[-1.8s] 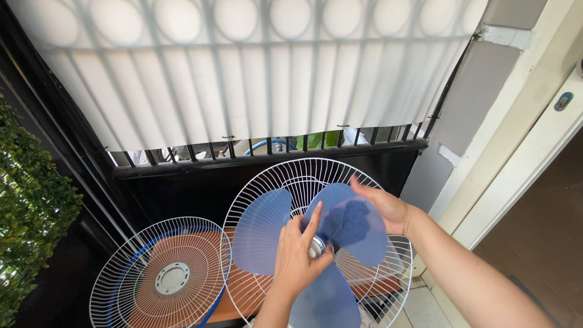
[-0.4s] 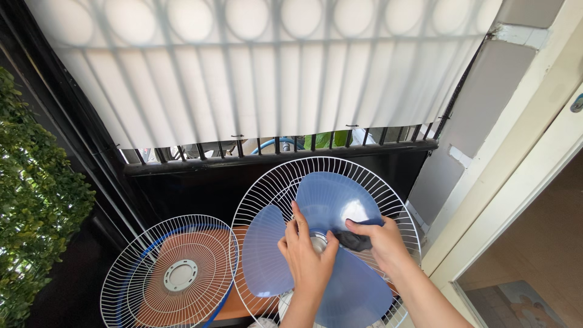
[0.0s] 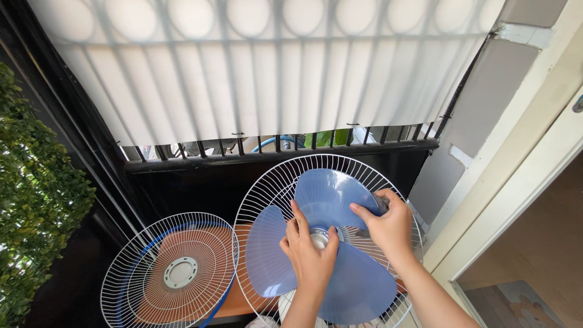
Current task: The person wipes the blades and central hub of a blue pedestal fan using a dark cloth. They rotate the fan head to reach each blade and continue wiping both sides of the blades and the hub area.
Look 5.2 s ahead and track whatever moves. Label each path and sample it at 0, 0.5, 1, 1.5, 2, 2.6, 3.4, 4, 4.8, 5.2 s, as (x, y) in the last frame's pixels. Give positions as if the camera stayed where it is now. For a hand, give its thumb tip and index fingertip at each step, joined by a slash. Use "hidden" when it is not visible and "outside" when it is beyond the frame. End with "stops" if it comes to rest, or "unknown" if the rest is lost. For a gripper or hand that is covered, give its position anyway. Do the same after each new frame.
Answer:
pedestal fan with blue blades: (319, 240) (327, 244) (319, 242) (310, 240) (307, 239) (299, 242) (296, 240) (292, 244) (292, 231) (277, 184)
dark gray cloth: (378, 205) (338, 199) (314, 209) (334, 191) (310, 200) (325, 173) (345, 192) (397, 235) (387, 221) (366, 179)
left hand: (333, 232)/(291, 206) (344, 244)/(301, 207) (338, 237)/(294, 207) (328, 234)/(292, 212) (324, 237)/(287, 213) (319, 237)/(284, 219) (314, 231)/(280, 218) (311, 234)/(270, 223) (236, 261)/(213, 269) (221, 213)/(207, 214)
right hand: (355, 207)/(370, 203) (325, 209)/(335, 183) (320, 226)/(309, 215) (341, 206)/(330, 195) (325, 227)/(307, 216) (340, 189)/(326, 177) (361, 215)/(344, 206) (408, 225)/(398, 219) (378, 239)/(371, 220) (354, 199)/(346, 173)

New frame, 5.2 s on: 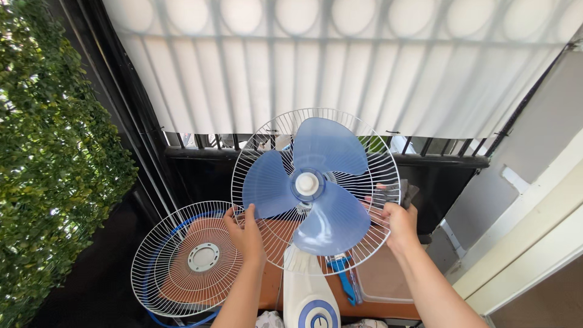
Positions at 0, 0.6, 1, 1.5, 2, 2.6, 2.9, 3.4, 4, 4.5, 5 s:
pedestal fan with blue blades: (308, 186) (289, 195) (286, 174) (292, 167) stops
dark gray cloth: (399, 194) (371, 191) (368, 176) (382, 236) (378, 254) (375, 273) (376, 259) (382, 250) (370, 265) (366, 252) (379, 267)
left hand: (251, 206)/(238, 205) (251, 217)/(223, 223) (339, 237)/(334, 214) (333, 238)/(331, 211) (338, 247)/(340, 220) (368, 272)/(362, 253) (373, 254)/(368, 245) (365, 249)/(366, 246) (363, 282)/(362, 272) (364, 276)/(363, 261) (361, 280)/(358, 259)
right hand: (384, 213)/(379, 186) (355, 204)/(352, 193) (348, 177)/(349, 180) (383, 218)/(377, 226) (373, 274)/(382, 248) (375, 262)/(371, 256) (376, 246)/(375, 247) (400, 249)/(395, 245) (388, 276)/(386, 269) (364, 265)/(363, 248) (377, 258)/(375, 261)

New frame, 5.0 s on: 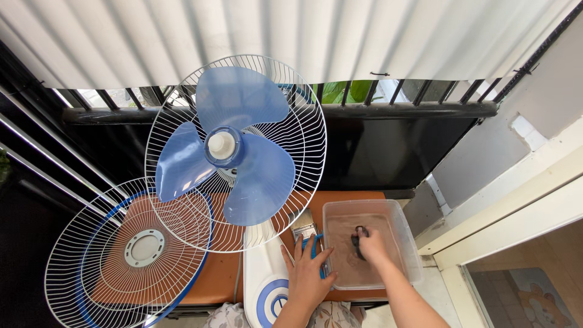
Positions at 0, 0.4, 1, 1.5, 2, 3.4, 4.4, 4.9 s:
pedestal fan with blue blades: (224, 148) (224, 148) (224, 148) (224, 148) (224, 148) (273, 236) (285, 279) (266, 307)
dark gray cloth: (360, 240) (365, 224) (359, 236) (364, 227) (369, 235) (367, 287) (401, 320) (429, 323)
left hand: (336, 276)/(333, 249) (337, 278)/(333, 257) (331, 275)/(327, 255) (330, 273)/(335, 261) (326, 285)/(343, 271) (248, 309)/(212, 286) outside/(253, 216) (305, 311)/(220, 256)
right hand: (358, 230)/(356, 233) (362, 219)/(364, 228) (370, 226)/(359, 219) (366, 219)/(358, 223) (367, 232)/(366, 235) (364, 286)/(362, 257) (391, 325)/(389, 283) (411, 323)/(462, 290)

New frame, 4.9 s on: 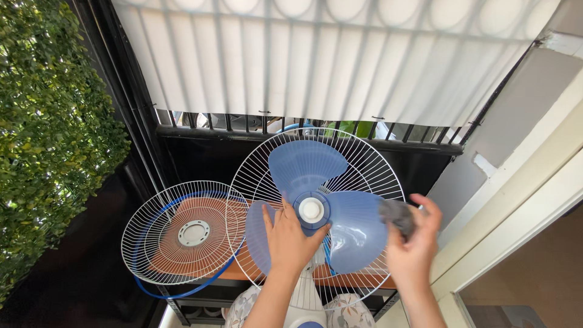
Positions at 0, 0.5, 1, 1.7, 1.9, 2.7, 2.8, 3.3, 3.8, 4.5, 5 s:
pedestal fan with blue blades: (312, 210) (320, 219) (316, 220) (308, 218) (311, 214) (318, 219) (319, 219) (315, 220) (330, 226) (320, 220) (318, 220)
dark gray cloth: (397, 217) (320, 198) (315, 196) (344, 235) (345, 230) (331, 208) (332, 208) (325, 224) (333, 225) (345, 228) (335, 224)
left hand: (329, 228)/(279, 195) (333, 233)/(276, 190) (332, 235)/(304, 195) (327, 232)/(290, 196) (328, 235)/(290, 195) (337, 238)/(300, 198) (338, 248)/(300, 201) (331, 239)/(291, 208) (345, 271)/(315, 208) (339, 258)/(299, 202) (338, 258)/(296, 204)
right hand: (389, 221)/(411, 194) (335, 206)/(323, 185) (324, 214)/(311, 199) (352, 219)/(358, 215) (358, 218)/(367, 220) (335, 227)/(327, 204) (334, 228)/(328, 203) (330, 234)/(332, 217) (333, 229)/(319, 214) (347, 211)/(349, 200) (339, 225)/(343, 224)

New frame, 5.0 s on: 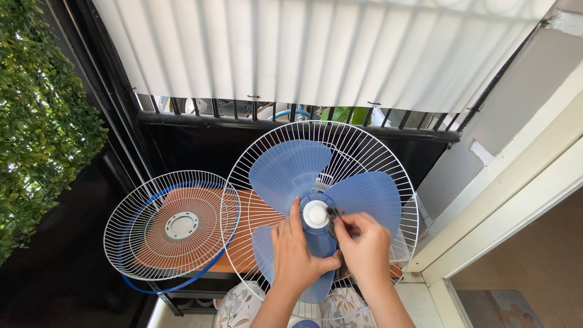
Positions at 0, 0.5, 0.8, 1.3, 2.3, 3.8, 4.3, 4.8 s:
dark gray cloth: (334, 220) (329, 194) (335, 225) (308, 216) (309, 209) (335, 207) (326, 201) (354, 204)
left hand: (337, 256)/(293, 199) (342, 256)/(301, 197) (344, 254)/(291, 204) (341, 256)/(292, 201) (343, 261)/(291, 200) (301, 204)/(293, 184) (320, 228)/(309, 191) (324, 221)/(299, 199)
right hand: (339, 221)/(342, 219) (334, 199)/(341, 200) (335, 231)/(339, 234) (311, 216)/(312, 204) (311, 210)/(310, 204) (330, 209)/(331, 197) (321, 203)/(325, 197) (355, 196)/(357, 187)

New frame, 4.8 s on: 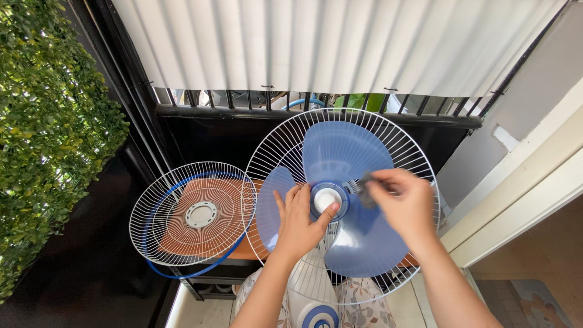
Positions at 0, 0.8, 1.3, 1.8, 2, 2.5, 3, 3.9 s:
dark gray cloth: (368, 190) (390, 175) (397, 233) (360, 233) (351, 202) (341, 209) (358, 200) (406, 159)
left hand: (337, 208)/(312, 187) (338, 205)/(315, 196) (337, 206)/(310, 209) (335, 206)/(311, 197) (337, 210)/(312, 212) (292, 190)/(297, 156) (338, 221)/(328, 171) (349, 218)/(321, 178)
right hand: (369, 183)/(371, 174) (341, 191)/(343, 183) (341, 211)/(349, 211) (337, 184)/(340, 178) (342, 202)/(343, 187) (332, 213)/(347, 194) (350, 198)/(355, 191) (433, 146)/(441, 137)

